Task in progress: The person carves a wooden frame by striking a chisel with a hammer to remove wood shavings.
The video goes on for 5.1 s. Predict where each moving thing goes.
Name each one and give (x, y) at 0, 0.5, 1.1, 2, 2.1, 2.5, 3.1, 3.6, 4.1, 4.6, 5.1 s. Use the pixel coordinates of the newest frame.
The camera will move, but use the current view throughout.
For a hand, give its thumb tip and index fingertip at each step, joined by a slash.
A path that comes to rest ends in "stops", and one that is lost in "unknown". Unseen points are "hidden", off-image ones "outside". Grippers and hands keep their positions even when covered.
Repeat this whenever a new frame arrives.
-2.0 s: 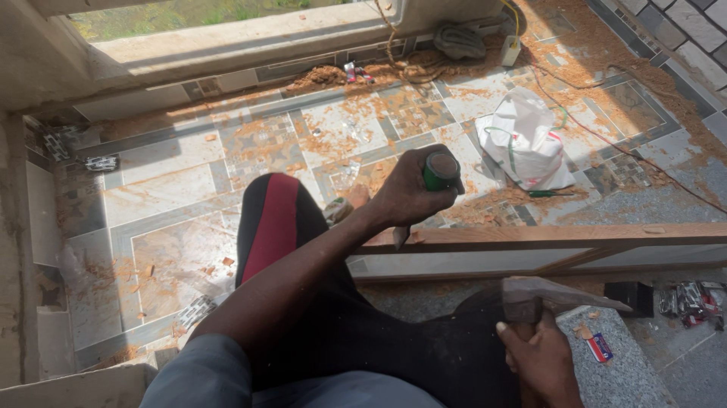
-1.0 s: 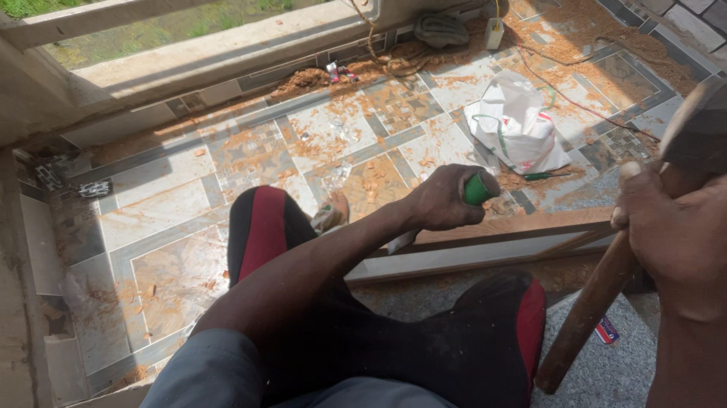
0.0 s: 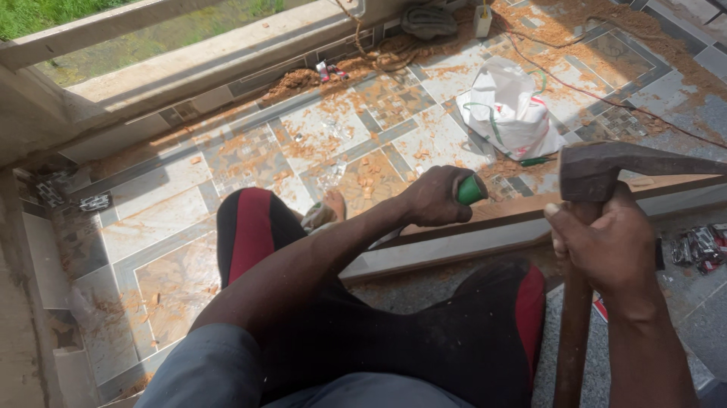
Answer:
green-handled chisel: (438, 207) (433, 206) (434, 204) (430, 192) (430, 191) (425, 188) (432, 190) (435, 201) (428, 207) stops
adze hammer with wooden handle: (585, 206) (538, 222) (565, 210) (534, 284) (532, 287) (518, 295) (699, 145) (607, 201) (516, 218) (512, 224) (508, 222)
left hand: (464, 214)/(476, 195) (458, 209)/(469, 193) (459, 209)/(471, 192) (464, 188)/(465, 173) (464, 187)/(464, 173) (458, 183)/(461, 164) (465, 187)/(473, 165) (467, 206)/(480, 184) (462, 213)/(471, 195) (465, 213)/(475, 196) (461, 215)/(470, 200)
right hand: (552, 207)/(567, 199) (514, 224)/(530, 214) (526, 214)/(545, 202) (511, 285)/(521, 290) (509, 288)/(519, 294) (497, 296)/(507, 308) (553, 175)/(593, 139) (574, 205)/(585, 199) (498, 224)/(516, 209) (491, 230)/(507, 217) (495, 228)/(513, 214)

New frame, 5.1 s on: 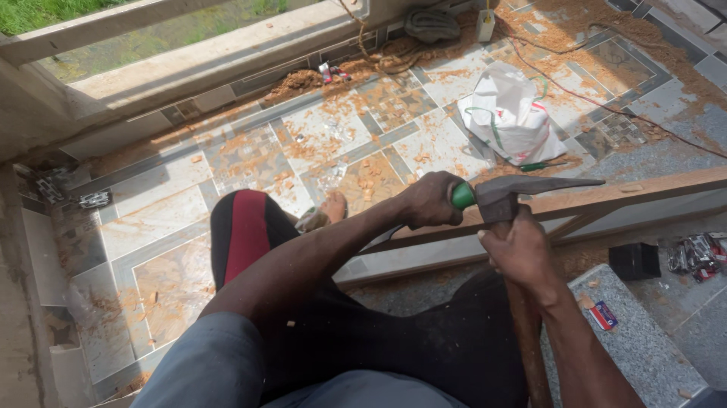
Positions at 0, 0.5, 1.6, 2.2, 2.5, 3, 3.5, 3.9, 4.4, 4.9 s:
green-handled chisel: (426, 214) (414, 215) (417, 203) (420, 211) (421, 215) (412, 216) (401, 212) (402, 223) (396, 217) (338, 164)
adze hammer with wooden handle: (502, 226) (489, 232) (537, 291) (509, 211) (523, 197) (503, 209) (478, 217) (477, 230) (473, 232) (519, 306)
left hand: (457, 218)/(466, 204) (446, 219)/(452, 207) (452, 201)/(456, 185) (450, 210)/(460, 194) (446, 214)/(455, 197) (442, 216)/(450, 200) (435, 212)/(445, 197) (434, 223)/(443, 206) (423, 216)/(431, 202) (364, 142)/(358, 134)
right hand: (490, 231)/(507, 217) (483, 237)/(501, 222) (515, 291)/(530, 291) (491, 218)/(508, 203) (505, 202)/(524, 186) (491, 211)/(509, 196) (473, 221)/(490, 201) (470, 232)/(489, 210) (458, 235)/(473, 220) (498, 310)/(513, 315)

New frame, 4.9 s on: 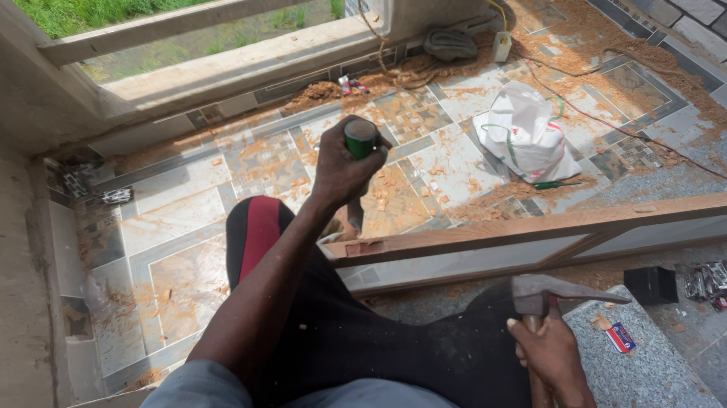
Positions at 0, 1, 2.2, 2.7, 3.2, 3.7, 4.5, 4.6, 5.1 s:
green-handled chisel: (358, 170) (316, 228) (340, 188) (330, 194) (345, 201) (370, 199) (352, 197) stops
adze hammer with wooden handle: (533, 321) (508, 340) (508, 331) (508, 334) (505, 333) (506, 336) (526, 170) (459, 151) (411, 169)
left hand: (385, 150)/(379, 141) (334, 208)/(319, 200) (363, 177)/(356, 168) (346, 180)/(343, 175) (364, 192)/(359, 184) (388, 191)/(383, 182) (374, 183)/(369, 175) (372, 184)/(367, 175) (371, 184)/(365, 170)
right hand: (511, 323)/(527, 329) (490, 346)/(503, 344) (489, 338)/(499, 336) (490, 341)/(500, 338) (486, 341)/(500, 337) (488, 344)/(503, 337) (486, 188)/(503, 181) (436, 170)/(448, 153) (394, 182)/(401, 161)

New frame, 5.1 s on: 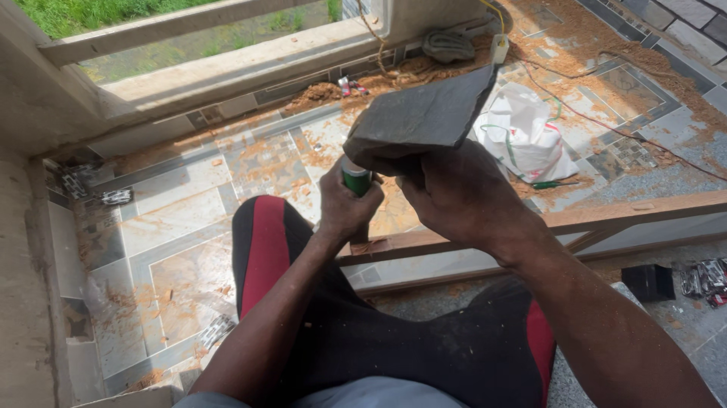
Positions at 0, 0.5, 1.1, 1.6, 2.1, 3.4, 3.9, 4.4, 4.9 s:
green-handled chisel: (358, 195) (357, 203) (349, 195) (348, 196) (363, 201) (358, 199) (352, 196) (375, 203) (383, 211)
adze hammer with wooden handle: (418, 167) (416, 199) (454, 224) (457, 224) (440, 151) (456, 211) (456, 216) (467, 169) (433, 202)
left hand: (376, 183)/(370, 170) (388, 198)/(378, 188) (372, 172)/(361, 175) (371, 176)/(361, 179) (386, 184)/(375, 182) (380, 175)/(370, 179) (376, 174)/(366, 176) (402, 184)/(389, 184) (416, 209)/(410, 190)
right hand: (402, 178)/(409, 158) (412, 218)/(423, 191) (449, 241)/(460, 220) (448, 239)/(461, 214) (428, 172)/(442, 151) (449, 229)/(459, 209) (449, 232)/(459, 218) (448, 193)/(457, 177) (431, 222)/(444, 198)

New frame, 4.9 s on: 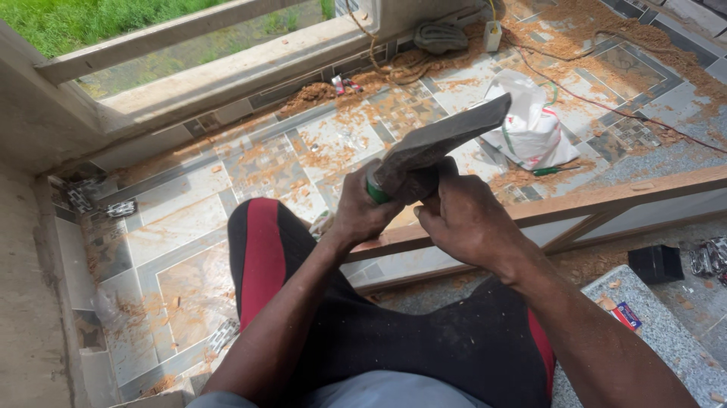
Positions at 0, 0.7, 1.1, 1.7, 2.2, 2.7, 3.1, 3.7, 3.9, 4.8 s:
green-handled chisel: (374, 202) (351, 196) (353, 198) (363, 198) (381, 205) (330, 183) (316, 196) (302, 222) (303, 226) (319, 226)
adze hammer with wooden handle: (423, 189) (482, 227) (505, 241) (506, 242) (505, 247) (501, 254) (500, 244) (451, 203) (397, 177) (179, 129)
left hand: (407, 197)/(401, 178) (377, 180)/(367, 177) (375, 173)/(368, 175) (374, 196)/(371, 167) (394, 205)/(408, 187) (341, 161)/(318, 139) (338, 177)/(333, 172) (295, 195)/(290, 200) (300, 199)/(293, 205) (318, 203)/(316, 207)
right hand: (421, 210)/(433, 185) (459, 238)/(466, 208) (484, 251)/(494, 227) (478, 251)/(498, 237) (479, 257)/(495, 238) (477, 262)/(491, 251) (475, 253)/(490, 242) (432, 223)/(438, 197) (382, 197)/(391, 166) (237, 170)/(228, 133)

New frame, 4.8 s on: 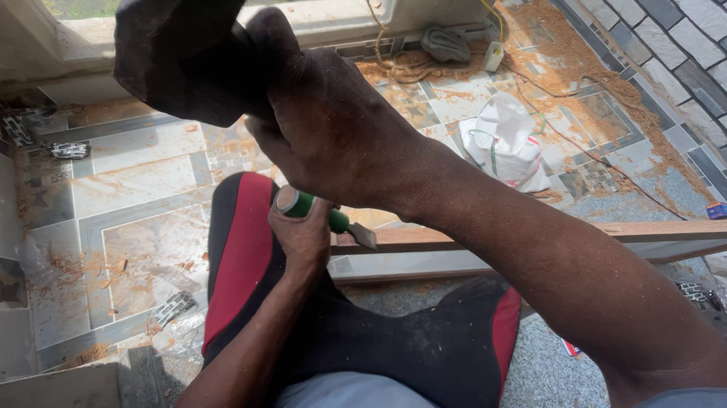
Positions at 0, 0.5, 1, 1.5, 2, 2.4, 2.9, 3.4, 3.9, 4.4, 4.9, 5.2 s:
green-handled chisel: (324, 215) (359, 219) (351, 207) (382, 201) (432, 196) (413, 196) (330, 224) (323, 222) (327, 220) (305, 211) (322, 219) (328, 227)
adze hammer with wooden handle: (222, 79) (374, 197) (476, 279) (468, 304) (533, 256) (477, 187) (485, 215) (431, 194) (227, 86) (276, 180) (205, 88) (288, 186)
left hand: (328, 192)/(325, 195) (373, 189)/(366, 179) (356, 184)/(348, 181) (408, 193)/(399, 190) (460, 193)/(448, 183) (447, 189)/(438, 176) (338, 209)/(328, 201) (324, 206)/(313, 199) (328, 202)/(321, 194) (326, 202)/(311, 183) (325, 203)/(315, 193) (329, 200)/(315, 183)
right hand: (273, 140)/(273, 97) (392, 220)/(400, 191) (460, 285)/(476, 265) (454, 307)/(467, 297) (514, 262)/(529, 249) (489, 205)/(509, 185) (469, 233)/(481, 206) (426, 218)/(446, 210) (277, 130)/(273, 72) (316, 193)/(307, 165) (250, 124)/(245, 60) (309, 190)/(307, 169)

